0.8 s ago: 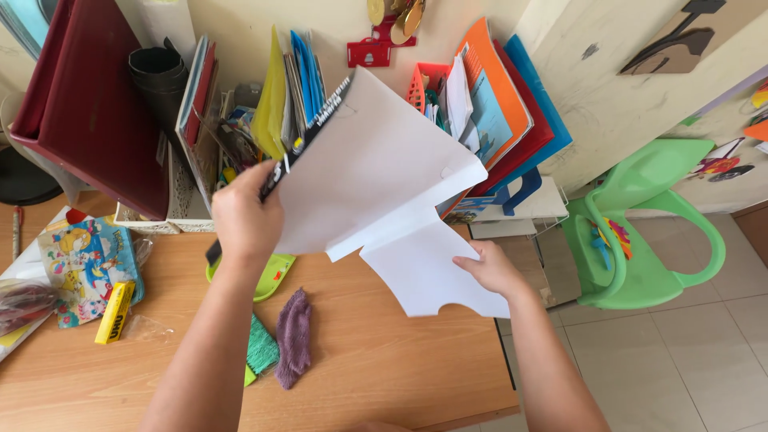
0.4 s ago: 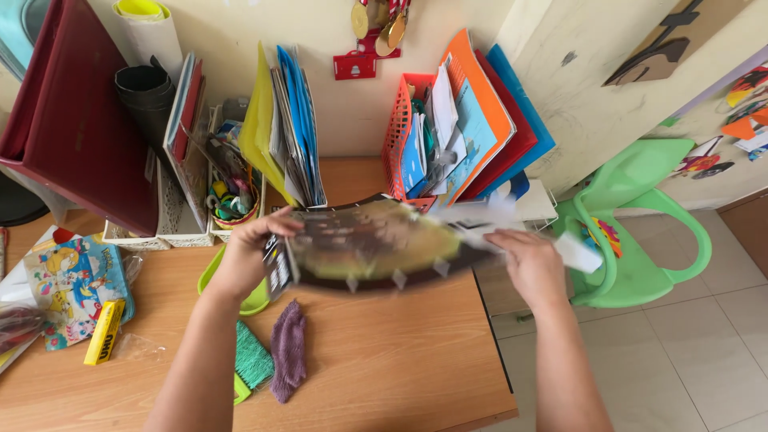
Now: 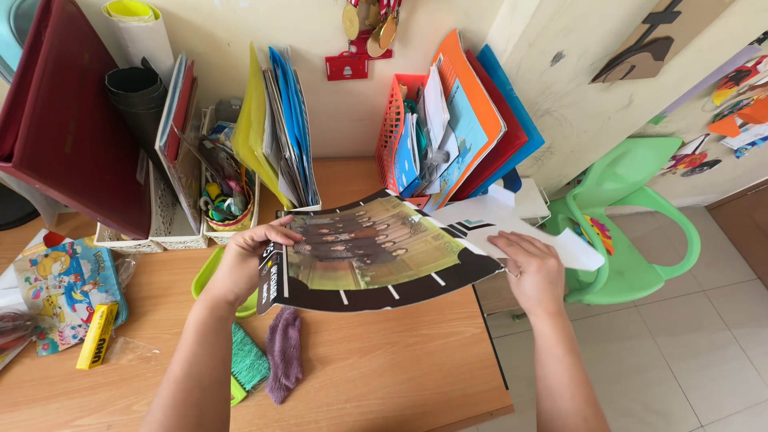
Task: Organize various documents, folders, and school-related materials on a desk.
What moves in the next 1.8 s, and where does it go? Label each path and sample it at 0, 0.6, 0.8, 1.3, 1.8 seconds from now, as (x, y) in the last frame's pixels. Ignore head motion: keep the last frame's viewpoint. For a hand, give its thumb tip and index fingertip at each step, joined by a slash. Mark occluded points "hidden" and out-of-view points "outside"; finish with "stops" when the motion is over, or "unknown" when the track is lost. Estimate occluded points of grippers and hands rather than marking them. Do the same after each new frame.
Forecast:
black-bordered group photo folder with white flap: (372, 250) (382, 205) (381, 214) (375, 224) (391, 249)
left hand: (294, 259)/(292, 247) (313, 216)/(316, 222) (299, 219)/(305, 230) (301, 223)/(299, 214) (269, 206)/(316, 204)
right hand: (513, 254)/(494, 237) (408, 235)/(408, 208) (453, 207)/(488, 184) (444, 239)/(438, 231) (430, 274)/(414, 264)

